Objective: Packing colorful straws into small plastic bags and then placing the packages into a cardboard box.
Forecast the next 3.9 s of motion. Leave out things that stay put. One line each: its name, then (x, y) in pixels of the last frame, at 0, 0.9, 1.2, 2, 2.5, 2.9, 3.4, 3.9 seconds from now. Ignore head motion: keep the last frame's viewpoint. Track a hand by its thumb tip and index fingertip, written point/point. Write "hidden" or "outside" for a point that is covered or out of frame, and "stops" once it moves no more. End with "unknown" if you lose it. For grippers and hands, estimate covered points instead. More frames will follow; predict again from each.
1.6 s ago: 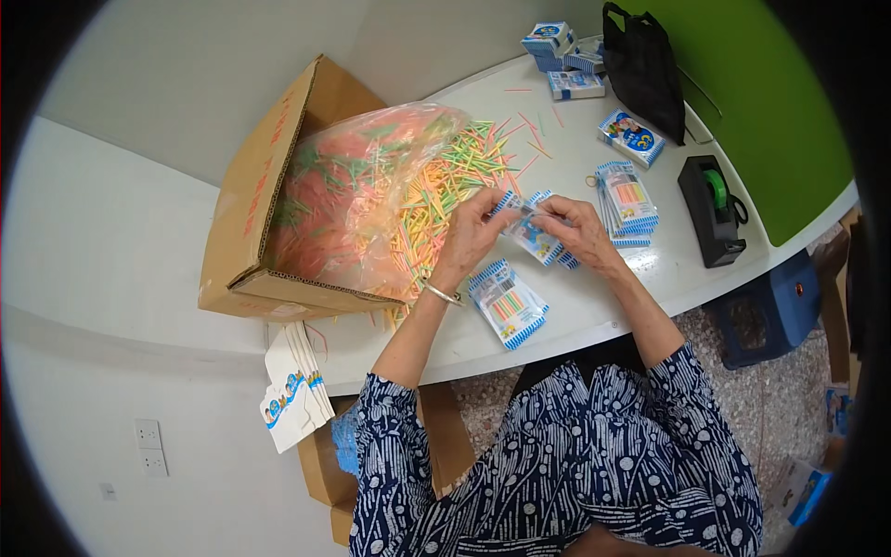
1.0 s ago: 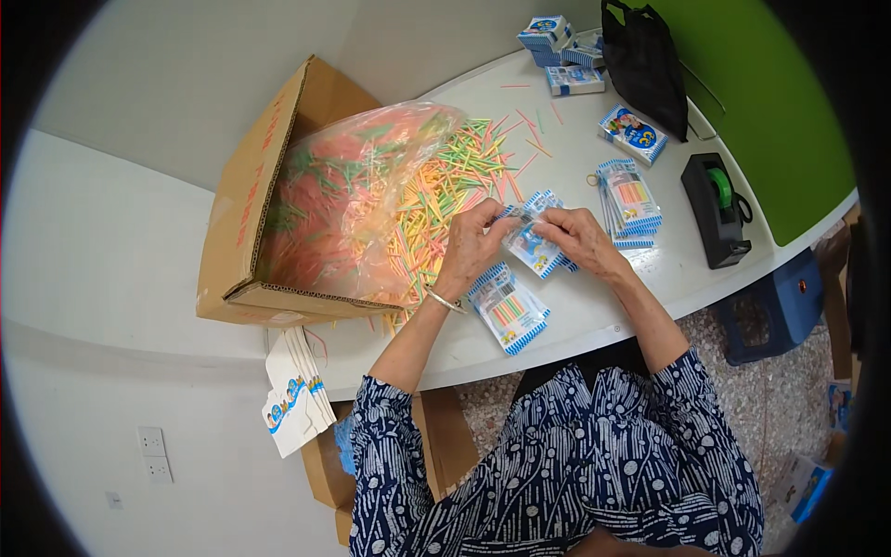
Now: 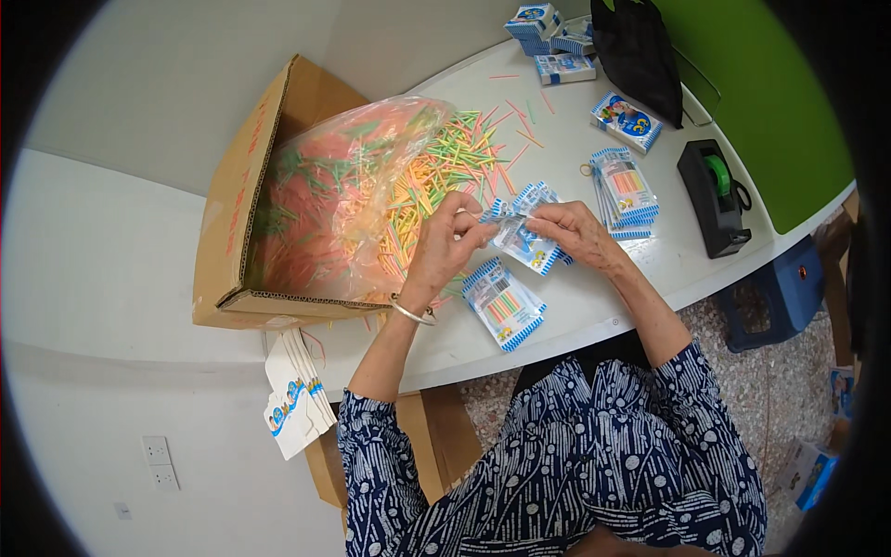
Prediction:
blue-striped clear plastic bag: (521, 237) (526, 230) (541, 190) (540, 180) (494, 150) (490, 147) (487, 162) (489, 197)
bunch of mostly green and yellow straws: hidden hidden hidden (418, 162) (467, 189) (458, 191) (421, 181) (405, 176)
left hand: (494, 233)/(484, 217) (477, 205)/(473, 206) (472, 176)/(479, 148) (433, 155)/(434, 152) (443, 168)/(466, 163) (461, 169)/(470, 167) (428, 168)/(441, 174) (415, 169)/(420, 176)
right hand: (532, 224)/(538, 233) (539, 227)/(541, 232) (557, 189)/(550, 195) (553, 182)/(546, 191) (493, 158)/(481, 163) (493, 156)/(480, 160) (502, 157)/(493, 164) (503, 191)/(497, 200)

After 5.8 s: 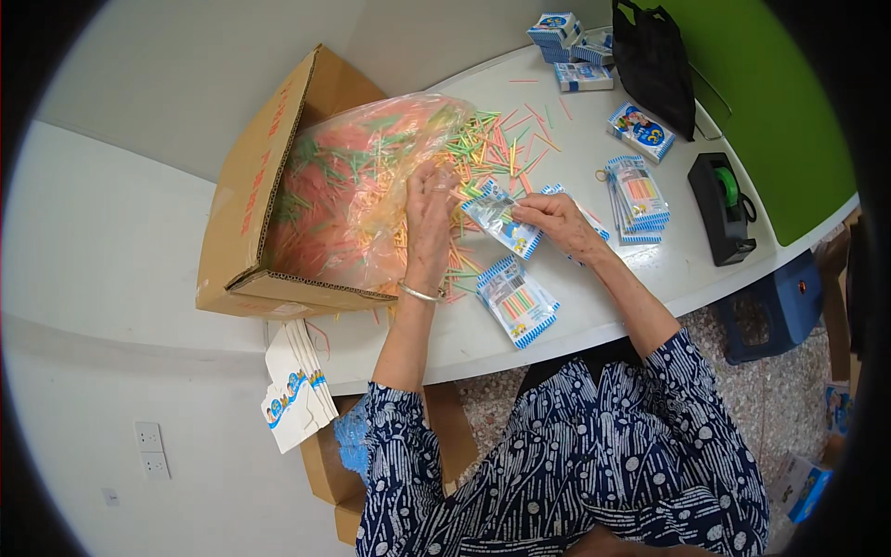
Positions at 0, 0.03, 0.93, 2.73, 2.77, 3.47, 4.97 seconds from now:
blue-striped clear plastic bag: (501, 219) (500, 219) (508, 232) (513, 299) stops
blue-striped clear plastic bag: (561, 227) (561, 227) (561, 227) (547, 240) (548, 239) (555, 202) (593, 154)
bunch of mostly green and yellow straws: (469, 196) (468, 197) (509, 241) (514, 302) stops
left hand: (441, 172)/(449, 161) (436, 172)/(444, 162) (507, 212)/(503, 187) (519, 220)/(518, 217) (519, 219)/(517, 217) (484, 168)/(495, 139) (553, 139)/(545, 121)
right hand: (518, 215)/(512, 221) (517, 214)/(511, 221) (511, 234)/(525, 241) (548, 225)/(552, 232) (548, 225)/(552, 233) (558, 209)/(559, 226) (595, 171)/(585, 181)

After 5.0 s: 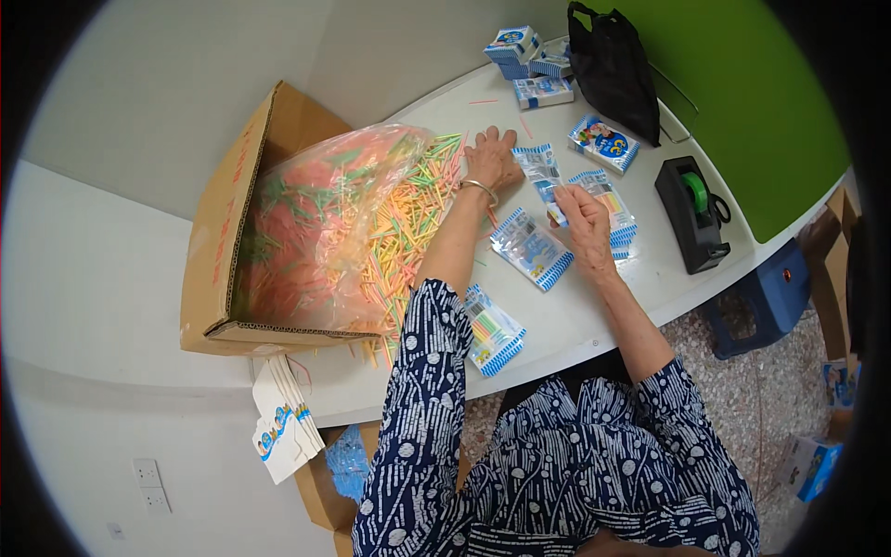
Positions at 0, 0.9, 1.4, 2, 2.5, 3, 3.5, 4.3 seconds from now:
blue-striped clear plastic bag: (546, 181) (537, 186) (534, 190) (526, 194) (502, 186) (454, 180) (433, 185) (478, 252)
bunch of mostly pink straws: hidden hidden hidden (405, 196) (395, 194) (416, 207) (412, 211) (407, 219)
left hand: (518, 159)/(510, 141) (464, 260)/(476, 245) (444, 235)/(442, 225) (431, 198)/(423, 195) (399, 185)/(408, 185) (430, 194)/(426, 190) (423, 200)/(433, 200) (398, 198)/(443, 194)
right hand: (559, 191)/(550, 202) (552, 196)/(543, 203) (548, 200)/(541, 213) (545, 201)/(538, 214) (511, 195)/(496, 203) (453, 192)/(442, 192) (445, 187)/(434, 193) (494, 248)/(495, 262)

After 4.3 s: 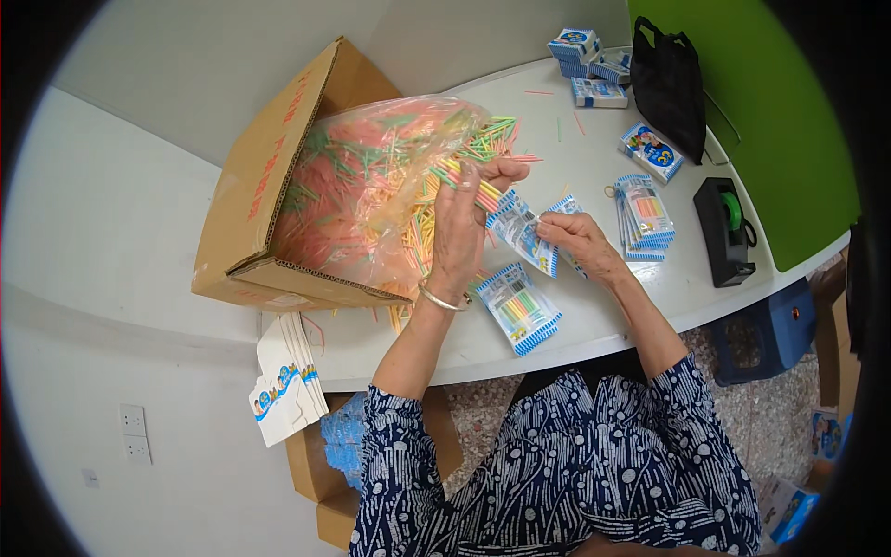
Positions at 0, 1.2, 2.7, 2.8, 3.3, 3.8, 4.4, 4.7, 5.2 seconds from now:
blue-striped clear plastic bag: (522, 233) (521, 224) (531, 228) (528, 230) (527, 252) (517, 308) stops
blue-striped clear plastic bag: (565, 223) (565, 223) (565, 223) (565, 223) (565, 223) (572, 233) (556, 235) (551, 244) (545, 226)
bunch of mostly pink straws: (469, 184) (530, 230) (537, 237) (534, 239) (532, 262) (516, 310) stops
left hand: (466, 161)/(507, 167) (521, 219)/(512, 185) (476, 156)/(471, 144) (488, 170)/(484, 155) (517, 234)/(519, 224) (503, 289)/(493, 271) (538, 229)/(524, 227) (529, 229)/(528, 227) (503, 206)/(495, 207)
right hand: (540, 231)/(536, 245) (533, 240)/(522, 239) (539, 243)/(530, 252) (536, 245)/(527, 253) (539, 253)/(533, 255) (580, 235)/(588, 220) (559, 238)/(563, 213) (552, 237)/(553, 238) (553, 226)/(563, 240)

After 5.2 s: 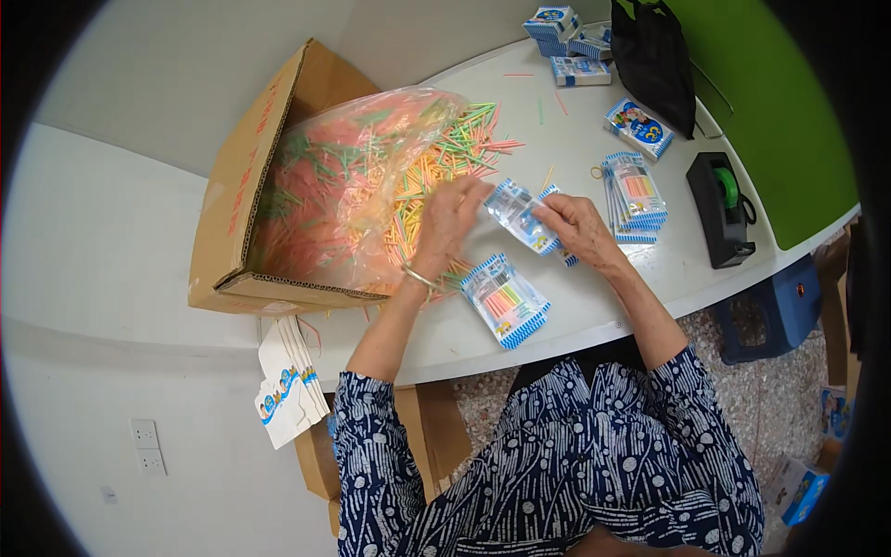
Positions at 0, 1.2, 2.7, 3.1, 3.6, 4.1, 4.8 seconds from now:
blue-striped clear plastic bag: (522, 216) (538, 187) (478, 194) (495, 214) (504, 216) (503, 210) (504, 206)
bunch of mostly yellow-orange straws: hidden (412, 181) (399, 170) (429, 166) (483, 203) (506, 214) (508, 214)
left hand: (485, 195)/(478, 197) (437, 182)/(425, 180) (396, 150)/(423, 153) (432, 145)/(472, 159) (474, 169)/(499, 173) (483, 186)/(477, 167) (502, 192)/(487, 156)
right hand: (538, 213)/(550, 226) (549, 188)/(550, 207) (499, 181)/(504, 196) (513, 212)/(504, 218) (518, 212)/(506, 218) (517, 201)/(505, 204) (509, 222)/(500, 215)

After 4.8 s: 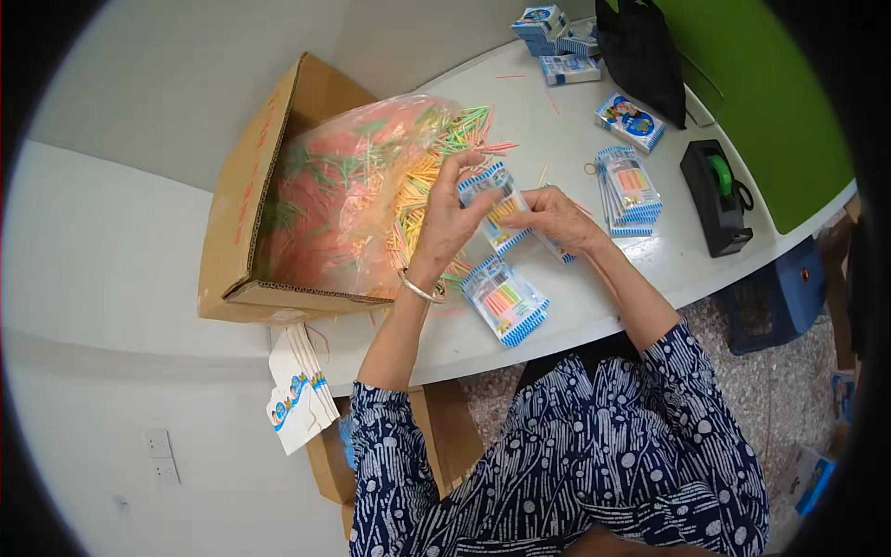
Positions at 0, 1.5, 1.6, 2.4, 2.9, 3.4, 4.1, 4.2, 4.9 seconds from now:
blue-striped clear plastic bag: (496, 206) (505, 216) (505, 217) (503, 229) (492, 244) (503, 299) stops
blue-striped clear plastic bag: (558, 245) (558, 245) (558, 245) (558, 245) (558, 245) (547, 223) (528, 227) (528, 227) (520, 228)
bunch of mostly yellow-orange straws: (503, 214) (511, 222) (510, 223) (509, 239) (499, 254) (500, 303) stops
left hand: (495, 193)/(479, 159) (453, 163)/(439, 141) (456, 165)/(443, 144) (493, 214)/(486, 194) (485, 231)/(474, 202) (486, 287)/(475, 265) (521, 199)/(510, 198) (520, 203)/(510, 202) (507, 213)/(508, 209)
right hand: (505, 221)/(496, 216) (513, 223)/(512, 234) (514, 224)/(512, 235) (510, 245)/(507, 248) (515, 242)/(514, 234) (552, 217)/(559, 204) (541, 214)/(542, 203) (539, 213)/(541, 201) (528, 219)/(527, 219)

